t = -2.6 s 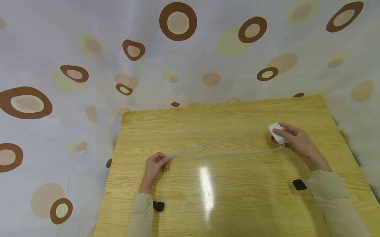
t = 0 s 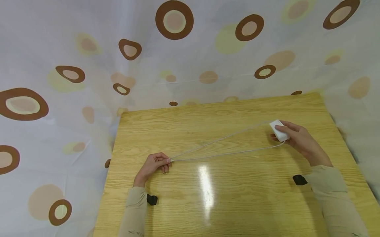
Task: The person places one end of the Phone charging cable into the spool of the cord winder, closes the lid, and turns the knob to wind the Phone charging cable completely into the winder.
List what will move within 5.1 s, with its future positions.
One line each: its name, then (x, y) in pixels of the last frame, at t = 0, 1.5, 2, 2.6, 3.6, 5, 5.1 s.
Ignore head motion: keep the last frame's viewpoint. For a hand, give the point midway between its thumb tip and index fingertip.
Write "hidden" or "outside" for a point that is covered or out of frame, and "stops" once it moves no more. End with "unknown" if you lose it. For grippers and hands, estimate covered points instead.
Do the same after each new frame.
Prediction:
white hexagonal cord winder: (280, 130) (279, 128) (280, 128) (281, 130) (269, 137) (245, 144) (244, 145)
white phone charging cable: (228, 153) (229, 159) (229, 159) (230, 157) (222, 161) (213, 176) (213, 176)
left hand: (175, 160) (179, 164) (179, 164) (178, 162) (174, 153) (209, 139) (216, 141)
right hand: (280, 125) (281, 122) (281, 123) (281, 124) (271, 130) (248, 137) (246, 138)

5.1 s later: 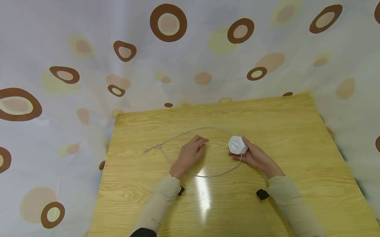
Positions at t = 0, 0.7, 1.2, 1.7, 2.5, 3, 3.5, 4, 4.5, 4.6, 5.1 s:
white hexagonal cord winder: (237, 145) (229, 147) (227, 148) (226, 148) (224, 148) stops
white phone charging cable: (208, 176) (208, 180) (208, 179) (192, 123) (193, 124) stops
left hand: (210, 142) (229, 146) (228, 147) (226, 147) (224, 149) stops
right hand: (240, 138) (233, 141) stops

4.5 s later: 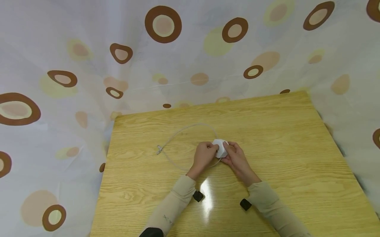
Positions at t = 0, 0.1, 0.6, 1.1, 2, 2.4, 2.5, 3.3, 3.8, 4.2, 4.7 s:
white phone charging cable: (191, 125) (191, 125) (191, 126) (193, 128) (193, 133) (193, 134) (193, 135) (195, 128) (197, 128) stops

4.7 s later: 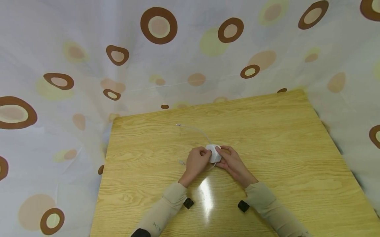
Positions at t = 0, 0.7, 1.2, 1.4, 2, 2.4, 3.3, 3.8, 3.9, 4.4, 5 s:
white phone charging cable: (197, 130) (200, 131) (201, 132) (211, 131) (218, 131) (218, 132) (214, 141) (214, 142) (213, 142) (213, 142) (215, 139)

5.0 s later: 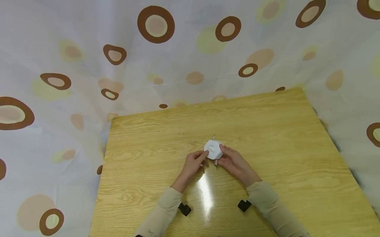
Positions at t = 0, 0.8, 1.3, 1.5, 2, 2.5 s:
white hexagonal cord winder: (213, 149) (210, 147) (207, 146) stops
white phone charging cable: (214, 138) (215, 137) (216, 142) (216, 142) (217, 146) (216, 147)
left hand: (213, 150) (209, 145) (207, 141) (208, 141) (210, 139) (210, 139)
right hand: (222, 144) (221, 145) (222, 142) (221, 141) (211, 144) (210, 144)

